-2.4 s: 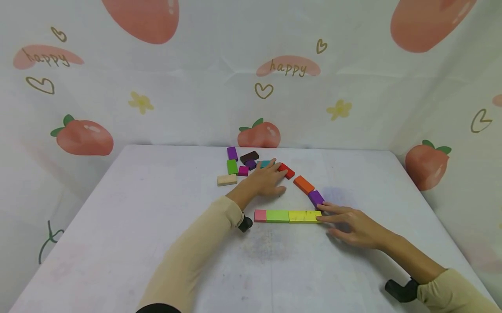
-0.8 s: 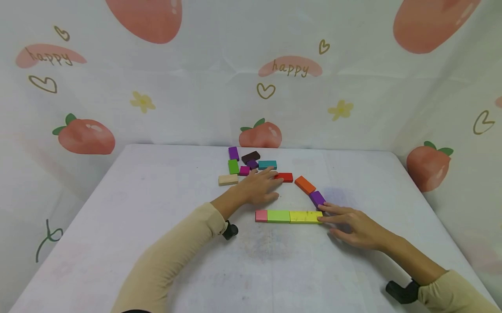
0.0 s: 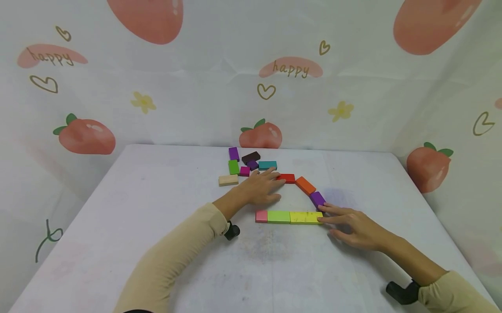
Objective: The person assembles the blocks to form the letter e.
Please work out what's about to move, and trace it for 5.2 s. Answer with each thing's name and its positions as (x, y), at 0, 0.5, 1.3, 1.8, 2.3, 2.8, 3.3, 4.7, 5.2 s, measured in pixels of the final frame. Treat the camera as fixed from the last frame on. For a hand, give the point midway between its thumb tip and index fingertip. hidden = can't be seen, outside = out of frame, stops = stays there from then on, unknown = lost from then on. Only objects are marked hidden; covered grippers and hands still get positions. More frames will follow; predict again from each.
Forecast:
teal rectangular block: (267, 164) (267, 164) (267, 164) (268, 166) (266, 171) (264, 175) (264, 180) stops

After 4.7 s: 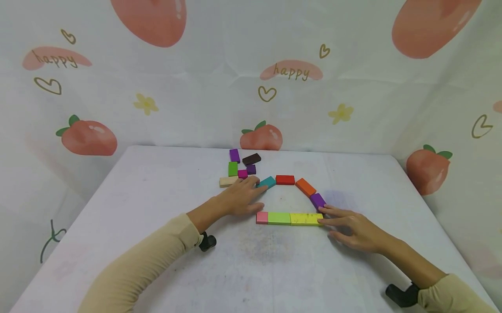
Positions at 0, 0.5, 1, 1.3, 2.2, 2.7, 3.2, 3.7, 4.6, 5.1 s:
natural wood block: (227, 182) (227, 182) hidden hidden (231, 183) (237, 190) (245, 196) (249, 197) (252, 198) (253, 198)
left hand: (263, 199) (261, 191) (245, 173) (235, 177) (224, 181) (232, 189) (242, 197) (244, 199) (249, 199) (250, 200)

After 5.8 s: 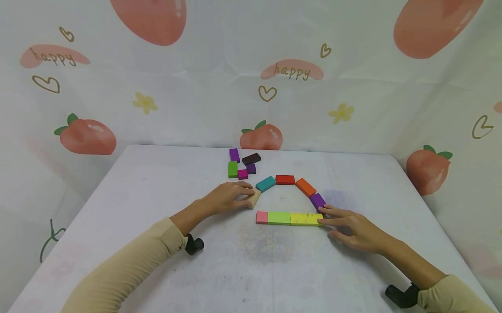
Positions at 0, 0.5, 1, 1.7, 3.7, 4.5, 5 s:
green rectangular block: (233, 170) (233, 170) (233, 170) (233, 170) (227, 194) (233, 209) (238, 218)
left hand: (251, 201) (252, 202) (253, 202) (241, 173) (224, 195) (230, 213) (235, 221)

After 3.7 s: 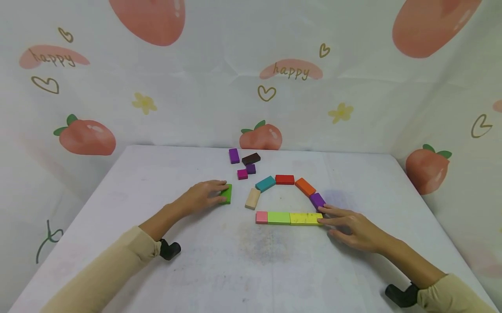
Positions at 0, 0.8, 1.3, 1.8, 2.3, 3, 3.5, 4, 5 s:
green rectangular block: (227, 194) (233, 209) (238, 218) (243, 222) (247, 222) stops
left hand: (224, 195) (230, 213) (235, 221) (239, 226) (244, 227) (247, 226) (247, 224) (247, 224) (240, 160)

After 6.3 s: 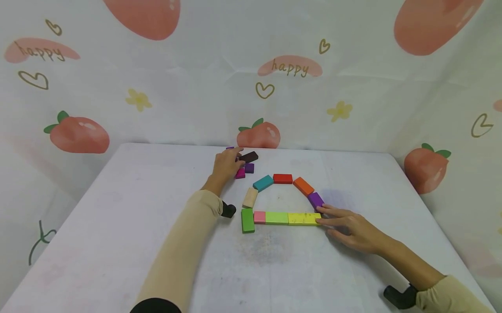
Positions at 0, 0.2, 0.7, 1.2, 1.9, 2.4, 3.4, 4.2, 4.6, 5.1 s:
dark brown rectangular block: (249, 157) (249, 158) (244, 157) (247, 160) (270, 204) (269, 235) (263, 246) (260, 246) stops
left hand: (241, 156) (240, 155) (235, 151) (238, 155) (261, 197) (262, 225) (256, 235) stops

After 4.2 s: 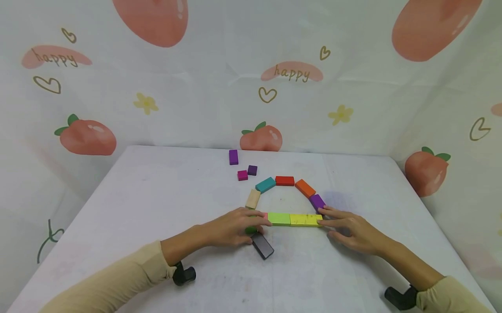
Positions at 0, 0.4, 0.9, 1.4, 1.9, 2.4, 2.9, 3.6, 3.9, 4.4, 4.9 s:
left hand: (260, 235) (257, 236) (259, 238) (259, 237) (260, 211) (232, 157) (229, 153) (230, 154) (228, 153) (225, 154) (229, 155)

